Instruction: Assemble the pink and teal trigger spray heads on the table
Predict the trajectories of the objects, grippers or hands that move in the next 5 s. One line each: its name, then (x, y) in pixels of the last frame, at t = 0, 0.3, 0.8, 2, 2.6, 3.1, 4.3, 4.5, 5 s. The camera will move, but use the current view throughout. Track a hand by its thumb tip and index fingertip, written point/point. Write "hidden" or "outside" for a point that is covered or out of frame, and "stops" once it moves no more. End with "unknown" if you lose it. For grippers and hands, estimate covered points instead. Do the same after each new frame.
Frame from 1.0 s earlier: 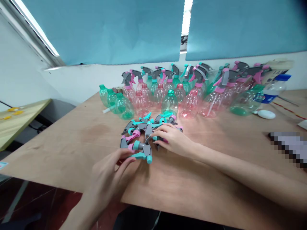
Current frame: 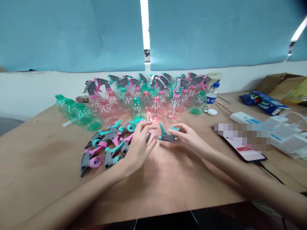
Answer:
teal and grey trigger spray head: (167, 135) (170, 139) (167, 137) (167, 138) (166, 138) (167, 139) (169, 141) stops
left hand: (157, 137)/(159, 132) (177, 152)/(174, 138) (165, 144)/(168, 137) (169, 145)/(174, 134) (168, 145)/(172, 136) (168, 145)/(173, 135) (168, 147)/(175, 139) (169, 147)/(175, 140) (170, 147)/(174, 146)
right hand: (170, 132)/(170, 128) (173, 135)/(170, 137) (174, 137)/(173, 135) (169, 148)/(169, 138) (169, 148)/(170, 139) (171, 146)/(169, 140) (168, 151)/(169, 140) (169, 149)/(170, 141) (168, 146)/(169, 143)

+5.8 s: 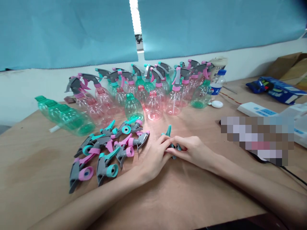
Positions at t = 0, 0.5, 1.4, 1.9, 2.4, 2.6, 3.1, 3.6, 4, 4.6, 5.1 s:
left hand: (174, 151)/(181, 147) (174, 150)/(174, 143) (174, 151)/(173, 145) (176, 152)/(174, 147) (174, 151)/(176, 146) (172, 148)/(174, 143) (172, 147)/(174, 142) (175, 152)/(180, 143) (175, 152)/(180, 143) (174, 151)/(179, 141) (171, 151)/(179, 139)
right hand: (170, 151)/(172, 150) (174, 148)/(175, 150) (174, 147)/(175, 147) (177, 148)/(175, 151) (185, 129)/(185, 131) (179, 136)/(181, 137) (179, 137)/(177, 137) (178, 146)/(186, 148) (177, 143)/(175, 148) (180, 148)/(179, 147) (181, 149)/(177, 146)

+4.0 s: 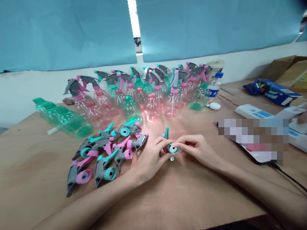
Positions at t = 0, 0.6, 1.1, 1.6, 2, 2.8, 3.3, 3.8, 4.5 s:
teal and grey trigger spray head: (171, 147) (170, 147) (171, 146) (170, 147) (170, 148) (169, 145) (167, 144) (170, 142) (192, 125)
left hand: (174, 154)/(179, 145) (173, 153)/(178, 143) (170, 153)/(177, 141) (169, 153)/(178, 143) (170, 154)/(179, 147) (169, 152)/(177, 141) (170, 150)/(174, 139) (170, 150)/(168, 138) (173, 158)/(177, 158)
right hand: (175, 146)/(173, 150) (178, 150)/(177, 149) (179, 152)/(175, 148) (178, 151)/(174, 147) (178, 152)/(175, 150) (175, 149)/(172, 147) (173, 145)/(174, 146) (173, 147)/(170, 140) (188, 124)/(192, 124)

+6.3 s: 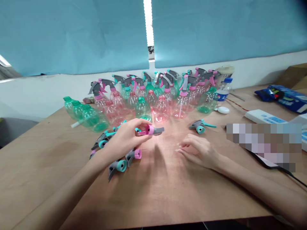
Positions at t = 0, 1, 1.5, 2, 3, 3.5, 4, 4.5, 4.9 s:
pink and grey trigger spray head: (153, 131) (169, 153) (171, 145) (172, 145) (173, 148) (174, 149) (175, 149) stops
left hand: (151, 134)/(153, 128) (179, 160)/(180, 146) (179, 148)/(177, 138) (177, 147)/(175, 137) (179, 149)/(173, 145) (180, 150)/(176, 143) (180, 150)/(179, 142) (181, 151)/(182, 144) (182, 152)/(183, 144)
right hand: (181, 150)/(180, 146) (183, 141)/(180, 139) (186, 138)/(183, 135) (187, 144)/(187, 139) (178, 164)/(175, 146) (180, 161)/(176, 146) (181, 161)/(179, 147) (181, 158)/(182, 151) (185, 150)/(181, 151)

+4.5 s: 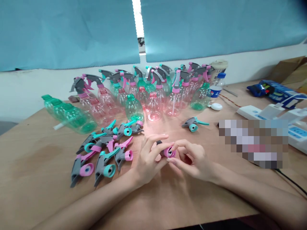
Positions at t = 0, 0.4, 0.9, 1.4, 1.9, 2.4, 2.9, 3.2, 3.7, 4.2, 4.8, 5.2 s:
pink and grey trigger spray head: (167, 152) (167, 153) (163, 145) (160, 142) (160, 143) (167, 150) (168, 151) (169, 152) (168, 151) stops
left hand: (171, 154)/(172, 147) (172, 155)/(173, 147) (166, 148)/(168, 139) (165, 144)/(162, 134) (167, 148)/(162, 136) (173, 156)/(169, 141) (172, 155)/(169, 141) (174, 157)/(170, 141) (172, 155)/(170, 142) (170, 153)/(170, 140) stops
right hand: (172, 161)/(173, 154) (175, 153)/(172, 155) (182, 149)/(178, 153) (174, 148)/(176, 150) (176, 141)/(173, 139) (179, 139)/(177, 137) (177, 147)/(171, 146) (175, 147)/(169, 146) (175, 147)/(171, 146) (177, 151)/(173, 149) (174, 146)/(175, 148) (173, 145)/(175, 151)

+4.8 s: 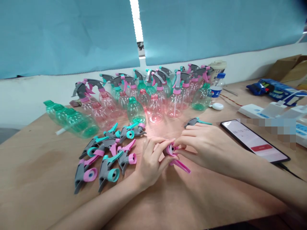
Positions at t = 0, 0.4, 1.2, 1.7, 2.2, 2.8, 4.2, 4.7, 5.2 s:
pink and grey trigger spray head: (171, 151) (171, 151) (172, 151) (172, 152) (172, 153) (173, 152) (205, 139) (204, 132) hidden
left hand: (176, 156)/(173, 141) (175, 156)/(173, 141) (176, 156)/(173, 141) (177, 157)/(173, 142) (176, 157)/(172, 143) (179, 158)/(174, 143) (168, 148)/(171, 141) (169, 150)/(172, 147) (137, 156)/(139, 152)
right hand: (179, 147)/(180, 150) (179, 146)/(180, 153) (177, 145)/(179, 149) (179, 148)/(180, 151) (177, 148)/(180, 150) (179, 150)/(181, 153) (207, 140)/(212, 138) (205, 139)/(208, 135) unknown

